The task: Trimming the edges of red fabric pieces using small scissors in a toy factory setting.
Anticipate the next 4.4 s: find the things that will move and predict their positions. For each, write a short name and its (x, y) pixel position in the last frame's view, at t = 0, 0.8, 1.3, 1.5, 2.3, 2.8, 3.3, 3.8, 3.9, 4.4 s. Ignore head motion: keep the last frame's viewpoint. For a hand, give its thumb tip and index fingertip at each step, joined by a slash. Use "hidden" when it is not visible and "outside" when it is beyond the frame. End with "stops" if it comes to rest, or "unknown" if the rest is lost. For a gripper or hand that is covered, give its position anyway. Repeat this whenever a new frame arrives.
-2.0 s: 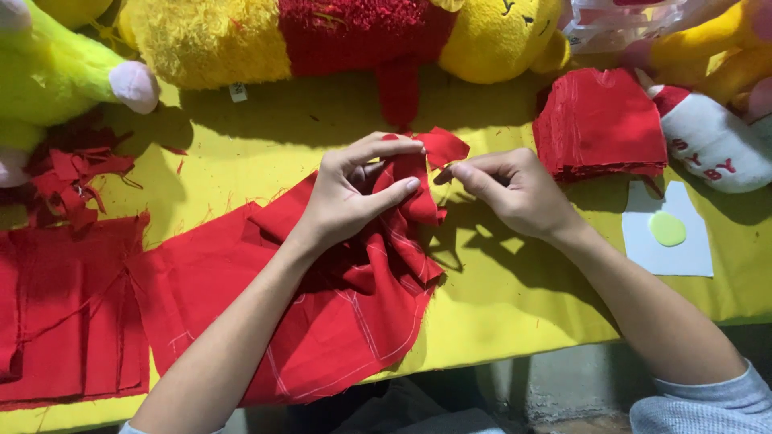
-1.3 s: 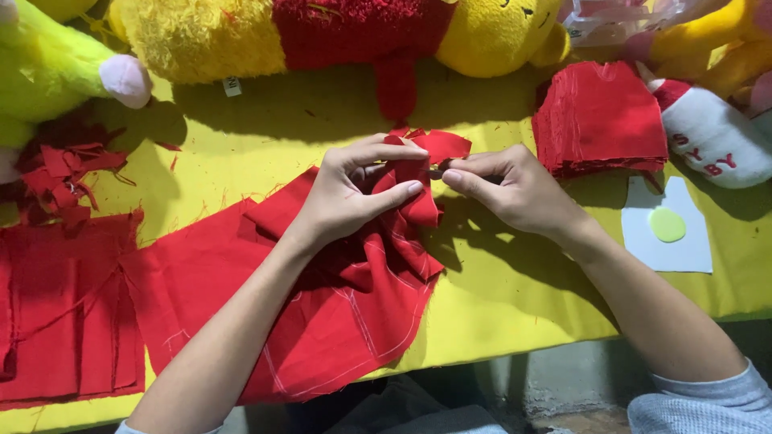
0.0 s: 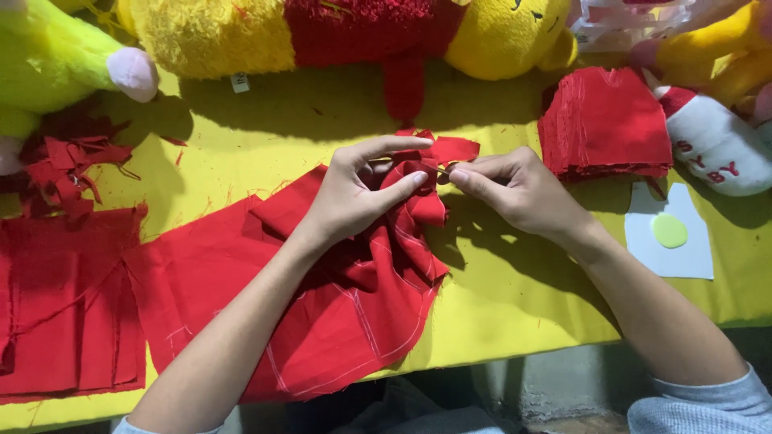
left hand: (426, 179)/(432, 139) (427, 172)/(428, 131) (430, 172)/(427, 132) (429, 172)/(426, 131) (425, 173)/(415, 124) (427, 173)/(413, 126) (428, 173)/(413, 124) (425, 175)/(416, 129) (428, 176)/(415, 128) (429, 173)/(397, 129)
right hand: (460, 183)/(442, 173) (458, 176)/(447, 193) (454, 176)/(449, 199) (456, 178)/(439, 184) (453, 176)/(437, 182) (447, 175)/(427, 163) stops

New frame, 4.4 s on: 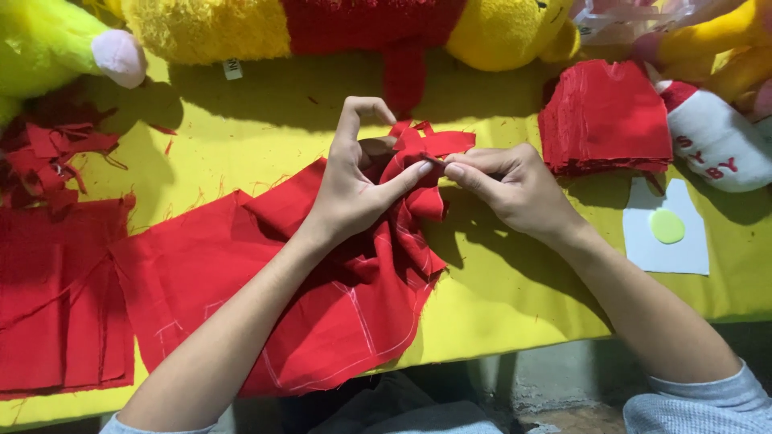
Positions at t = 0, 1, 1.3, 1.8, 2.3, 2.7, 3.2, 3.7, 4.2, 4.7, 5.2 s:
red fabric piece with white chalk lines: (323, 277) (323, 277) (325, 277) (315, 270) (289, 262) (285, 252) (280, 250) (300, 250) (302, 252) (303, 258) (306, 250)
small dark thread snips: (443, 164) (454, 151) (477, 166) (513, 111) (524, 116) (507, 133) (488, 134) (506, 133) (509, 139) (473, 143) (503, 126)
left hand: (428, 165)/(396, 119) (419, 164)/(396, 120) (428, 173)/(412, 117) (457, 185)/(444, 187) (395, 212)/(413, 191) (379, 160)/(389, 154) (398, 172)/(413, 154) (393, 175)/(386, 149) (399, 160)/(392, 161) (384, 146)/(374, 134) (370, 160)/(340, 136)
right hand: (446, 170)/(426, 153) (469, 154)/(449, 151) (439, 174)/(436, 160) (488, 118)/(489, 130) (497, 113)/(502, 135) (480, 122)/(478, 140) (449, 164)/(474, 163) (457, 162)/(485, 153) (456, 178)/(490, 164) (449, 151)/(452, 148) (476, 129)/(483, 133)

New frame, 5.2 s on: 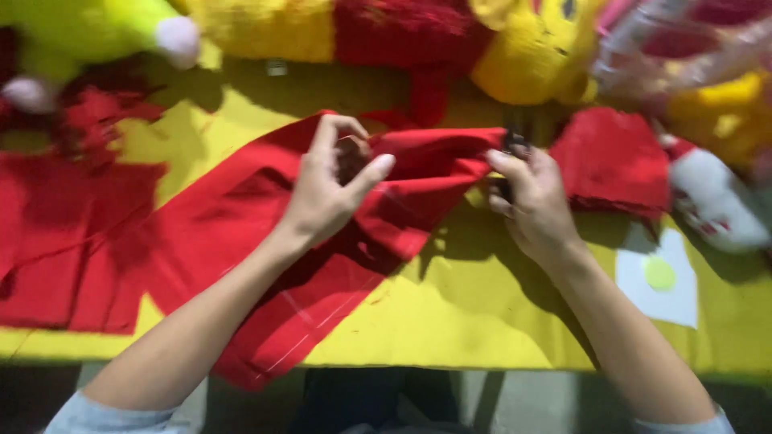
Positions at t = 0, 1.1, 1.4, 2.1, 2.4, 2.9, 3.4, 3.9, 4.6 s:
small dark thread snips: (513, 151) (518, 134) (511, 146) (485, 154) (487, 153) (468, 171) (472, 175) (475, 176) (467, 173)
left hand: (387, 161)/(363, 136) (402, 138)/(396, 107) (401, 155)/(403, 91) (413, 162)/(400, 108) (415, 174)/(405, 118) (399, 157)/(408, 148) (406, 171)/(408, 138) (408, 172)/(410, 137) (403, 167)/(403, 126)
right hand: (488, 150)/(494, 155) (485, 147)/(493, 155) (481, 160)/(484, 149) (454, 154)/(459, 159) (459, 154)/(456, 147) (436, 189)/(455, 131) (449, 181)/(439, 169) (457, 194)/(446, 186) (477, 172)/(466, 201)

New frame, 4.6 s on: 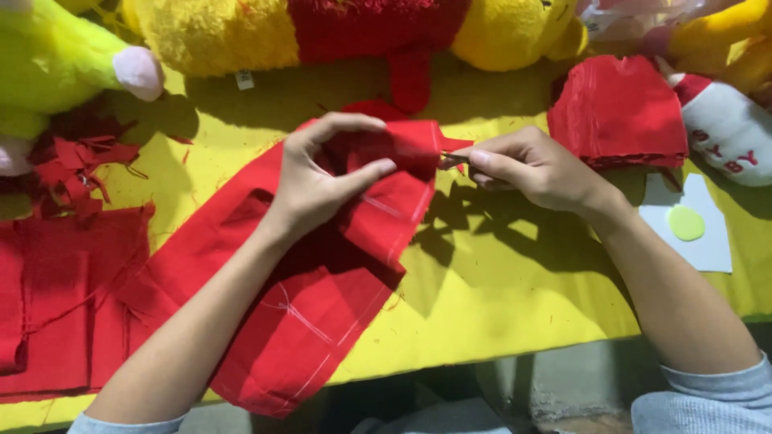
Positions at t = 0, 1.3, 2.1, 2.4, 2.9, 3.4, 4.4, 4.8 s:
small dark thread snips: (463, 158) (464, 173) (463, 174) (460, 176) (459, 178) stops
left hand: (394, 166)/(386, 122) (403, 179)/(401, 138) (402, 180)/(401, 138) (402, 184)/(402, 143) (406, 185)/(406, 146) (410, 188)/(409, 148) (414, 179)/(412, 141) (417, 181)/(412, 142)
right hand: (474, 155)/(467, 187) (465, 175)/(436, 164) (462, 178)/(433, 166) (465, 181)/(440, 167) (465, 182)/(437, 169) (461, 184)/(434, 170) (465, 184)/(460, 187) (455, 180)/(460, 192)

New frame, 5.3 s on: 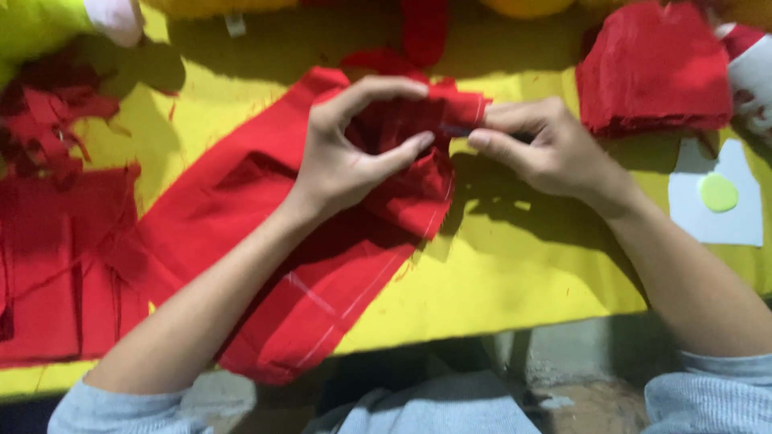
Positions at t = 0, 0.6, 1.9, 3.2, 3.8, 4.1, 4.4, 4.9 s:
small dark thread snips: (468, 133) (468, 140) (470, 133) (471, 140) (468, 146) (463, 147) stops
left hand: (431, 135)/(420, 89) (431, 136)/(425, 93) (421, 133)/(420, 86) (427, 139)/(426, 92) (427, 150)/(430, 100) (428, 153)/(433, 101) stops
right hand: (469, 141)/(485, 165) (465, 142)/(461, 150) (461, 132)/(472, 163) (472, 144)/(469, 159) (478, 152)/(466, 155) (467, 150)/(447, 151) (470, 150)/(453, 153) (472, 152)/(467, 160)

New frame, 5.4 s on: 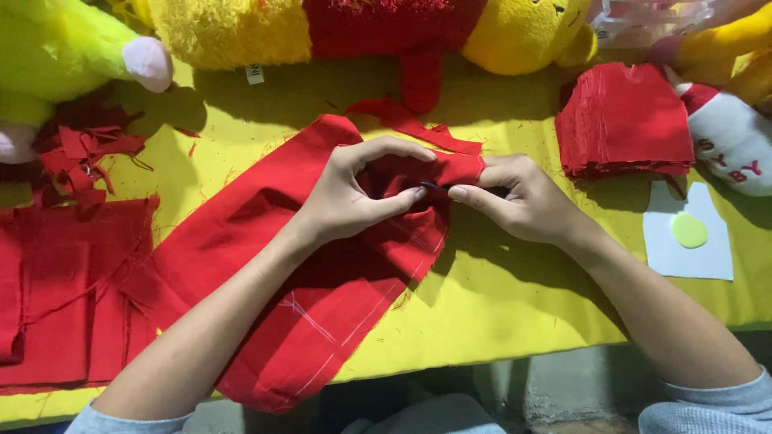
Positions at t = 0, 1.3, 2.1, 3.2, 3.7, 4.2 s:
left hand: (424, 190)/(433, 153) (427, 192)/(437, 155) (431, 196)/(440, 156) (429, 211)/(440, 164) stops
right hand: (458, 192)/(453, 199) (453, 194)/(437, 190) (450, 193)/(432, 187) (449, 195)/(443, 198) (446, 196)/(436, 195) (442, 194)/(430, 188)

